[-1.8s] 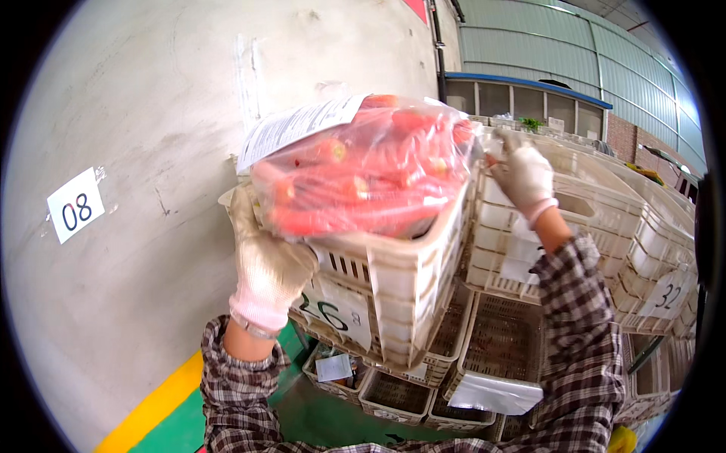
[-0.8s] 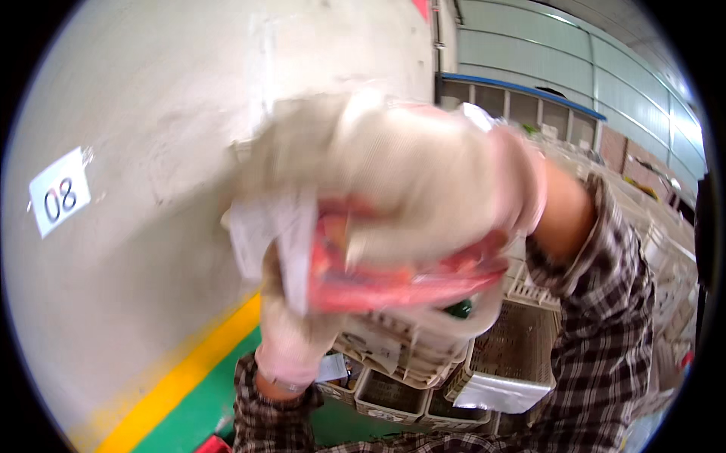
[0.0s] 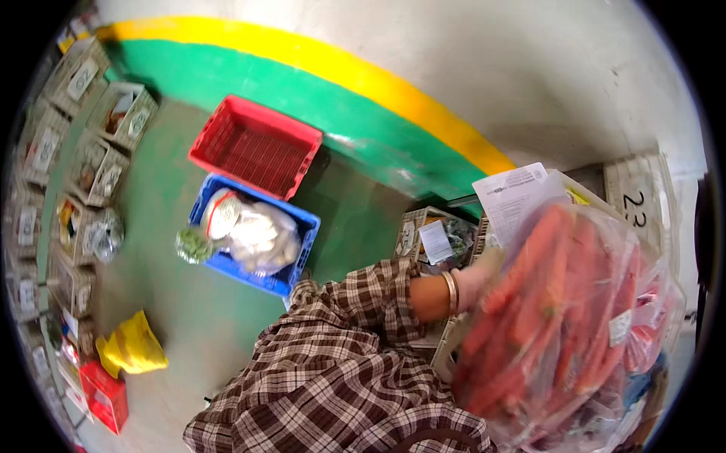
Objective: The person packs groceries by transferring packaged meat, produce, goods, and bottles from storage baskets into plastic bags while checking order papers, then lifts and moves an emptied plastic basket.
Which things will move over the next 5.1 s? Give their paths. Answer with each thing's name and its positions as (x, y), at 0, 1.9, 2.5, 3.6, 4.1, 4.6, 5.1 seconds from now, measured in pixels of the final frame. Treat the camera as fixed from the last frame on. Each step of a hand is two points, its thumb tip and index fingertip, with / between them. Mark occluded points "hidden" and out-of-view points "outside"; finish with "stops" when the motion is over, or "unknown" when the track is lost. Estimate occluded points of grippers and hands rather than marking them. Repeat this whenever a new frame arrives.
beige plastic basket numbered 26: (556, 294) (297, 201) (283, 252) stops
clear bag of carrots: (550, 323) hidden (263, 314) stops
printed order sheet: (516, 204) (260, 320) (360, 367) (527, 426) (419, 380) (519, 316) (517, 328)
printed order sheet with short table: hidden hidden hidden (288, 367) (353, 337) (520, 305) (517, 307)
left hand: (488, 254)/(492, 234) (267, 343)/(247, 326) (308, 362)/(312, 350) (254, 410)/(267, 382) (366, 384)/(378, 361) (406, 311)/(406, 304) (291, 300)/(292, 303)
right hand: (639, 397)/(645, 387) (324, 292)/(307, 275) (444, 339)/(397, 294) (538, 403)/(533, 400) (436, 360)/(426, 348) (511, 333)/(503, 326) (508, 345)/(496, 336)

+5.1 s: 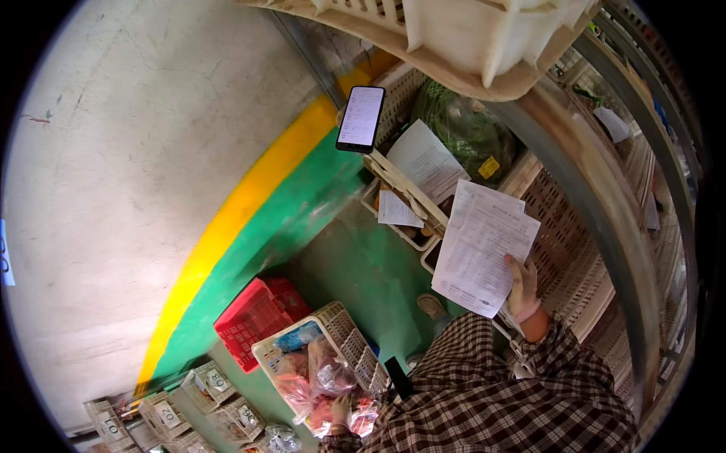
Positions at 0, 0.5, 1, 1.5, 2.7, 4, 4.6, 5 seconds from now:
left hand: (347, 391)/(352, 390) (351, 372)/(358, 370) (387, 452)/(394, 445) outside outside outside outside outside
right hand: (515, 261)/(502, 253) (571, 224)/(577, 200) (325, 444)/(303, 419) (370, 451)/(368, 445) outside outside outside outside

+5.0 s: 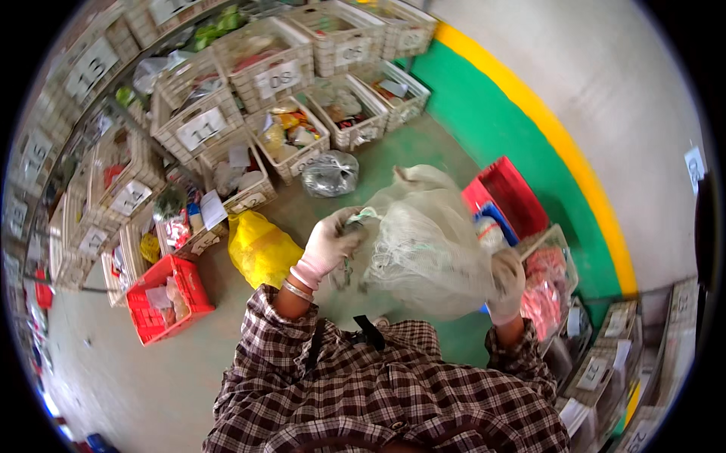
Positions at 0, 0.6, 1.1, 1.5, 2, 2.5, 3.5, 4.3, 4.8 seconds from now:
clear bag of carrots: (540, 306) (540, 306) (540, 306) (540, 306) (540, 306) (540, 306) (537, 303) (527, 306) (537, 281)
translucent mesh bag with green drawstring: (425, 243) (411, 227) (386, 186) (408, 190) (440, 203) (457, 281) (443, 259) (466, 276) (484, 275)
left hand: (357, 233)/(350, 200) (368, 179)/(373, 173) (329, 128)/(342, 112) (374, 134)/(380, 128) (373, 173)/(388, 154) (356, 224)/(360, 222) (431, 273)/(436, 271) (455, 273)/(450, 273) (478, 277)/(470, 277)
right hand: (481, 267)/(488, 246) (481, 270)/(479, 270) (473, 224)/(481, 207) (463, 207)/(494, 174) (535, 195)/(541, 167) (529, 335)/(530, 331) (534, 314)/(549, 305) (538, 312)/(542, 303) (546, 313)/(546, 299)

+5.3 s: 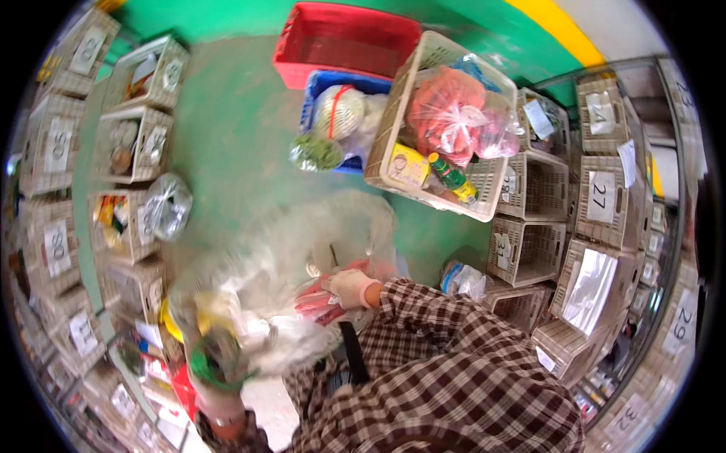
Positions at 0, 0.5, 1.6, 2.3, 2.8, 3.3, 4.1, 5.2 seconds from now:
clear bag of carrots: (329, 297) (359, 187) (359, 187) (359, 187) (359, 187) (359, 187) (359, 187) hidden
knotted clear bag of carrots: (446, 113) (446, 113) (446, 120) (321, 241) (333, 209) (333, 209) (333, 209) hidden
translucent mesh bag with green drawstring: (289, 283) (358, 227) (347, 213) (331, 232) (341, 224) (346, 224) (331, 234) (330, 215)
clear bag of red onions: (497, 133) (497, 133) (497, 133) (497, 133) (490, 121) (505, 123) (332, 246) (337, 196)
green bottle with yellow cap: (451, 178) (451, 178) (451, 178) (451, 178) (451, 178) (451, 178) (451, 178) (333, 241)
left hand: (192, 342)/(189, 301) (310, 287)/(322, 280) (313, 257)/(325, 248) (323, 336)/(328, 324) (311, 293)/(307, 279) (329, 299)/(323, 279) (274, 322)/(283, 311) (273, 302)/(284, 294)
right hand: (338, 298)/(327, 286) (376, 247)/(370, 238) (501, 165)/(498, 175) (326, 269)/(323, 260) (492, 125)/(512, 119) (529, 147)/(528, 137) (345, 248)/(346, 241) (322, 238)/(323, 233)

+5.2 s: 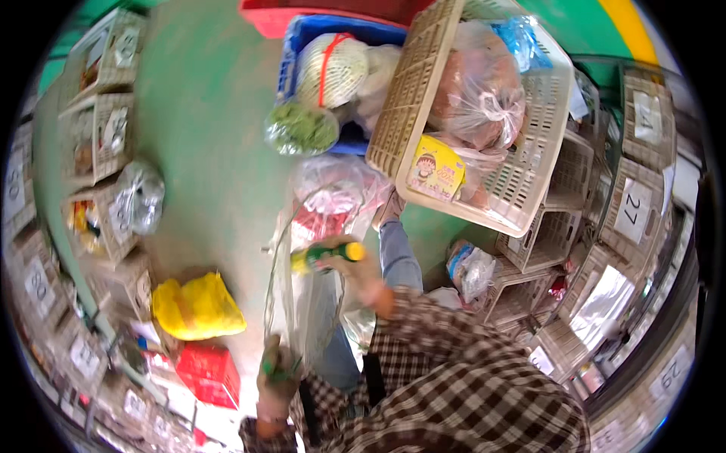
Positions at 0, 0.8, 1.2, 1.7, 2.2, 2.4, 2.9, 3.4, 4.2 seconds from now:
translucent mesh bag with green drawstring: (321, 238) (333, 234) (339, 227) (325, 237) (296, 255) (301, 257) (316, 252) (336, 227) (337, 236)
green bottle with yellow cap: (327, 255) (300, 237) stops
large clear bag of sweet potatoes: (479, 88) (479, 88) (473, 79) (610, 137) (312, 304) (316, 268) (358, 231) (351, 226) (351, 226)
yellow package with cartoon face: (437, 169) (437, 169) (437, 169) (437, 169) (437, 169) (437, 169) (437, 169) (418, 174) (307, 253)
left hand: (265, 366)/(275, 352) (321, 332)/(306, 308) (318, 314)/(325, 299) (312, 317)/(318, 302) (276, 360)/(288, 338) (289, 363)/(292, 349) (256, 354)/(264, 337) (275, 323)/(282, 306) (287, 331)/(286, 312)
right hand: (314, 262)/(314, 253) (490, 162)/(511, 134) (490, 114)/(492, 111) (661, 217)/(658, 180) (361, 299)/(348, 290) (321, 253)/(319, 255) (389, 236)/(386, 235) (429, 193)/(437, 143) (447, 260)/(453, 210)

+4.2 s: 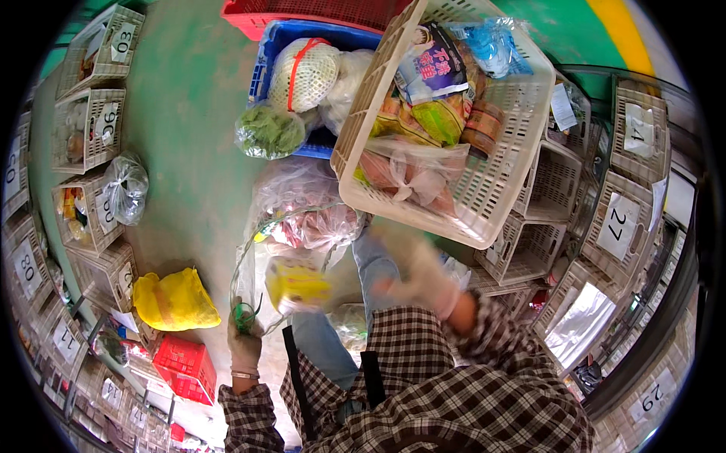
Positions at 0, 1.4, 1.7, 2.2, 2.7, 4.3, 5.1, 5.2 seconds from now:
beige plastic basket numbered 26: (445, 119) (445, 119) (445, 119) (445, 119) (445, 119) (445, 119) (438, 145) (436, 144)
translucent mesh bag with green drawstring: (297, 232) (293, 229) (298, 227) (289, 232) (280, 243) (278, 237) (295, 224) (294, 226)
small clear bag of sweet potatoes: (411, 173) (411, 173) (412, 176) (514, 241) (290, 237) stops
small dark clear packet: hidden hidden hidden (391, 177) (391, 177) (276, 231) hidden hidden
left hand: (241, 318)/(243, 301) (236, 300)/(243, 286) (243, 300)/(249, 286) (256, 303)/(265, 289) (234, 328)/(240, 312) (237, 327)/(230, 310) (267, 298)/(267, 280) (264, 293)/(266, 277)
right hand: (385, 266)/(396, 215) (410, 163)/(432, 136) (426, 170)/(440, 162) (560, 290)/(562, 235) (308, 295)/(313, 284) (273, 219)/(271, 220) (475, 149)/(467, 102) (476, 149)/(467, 102)

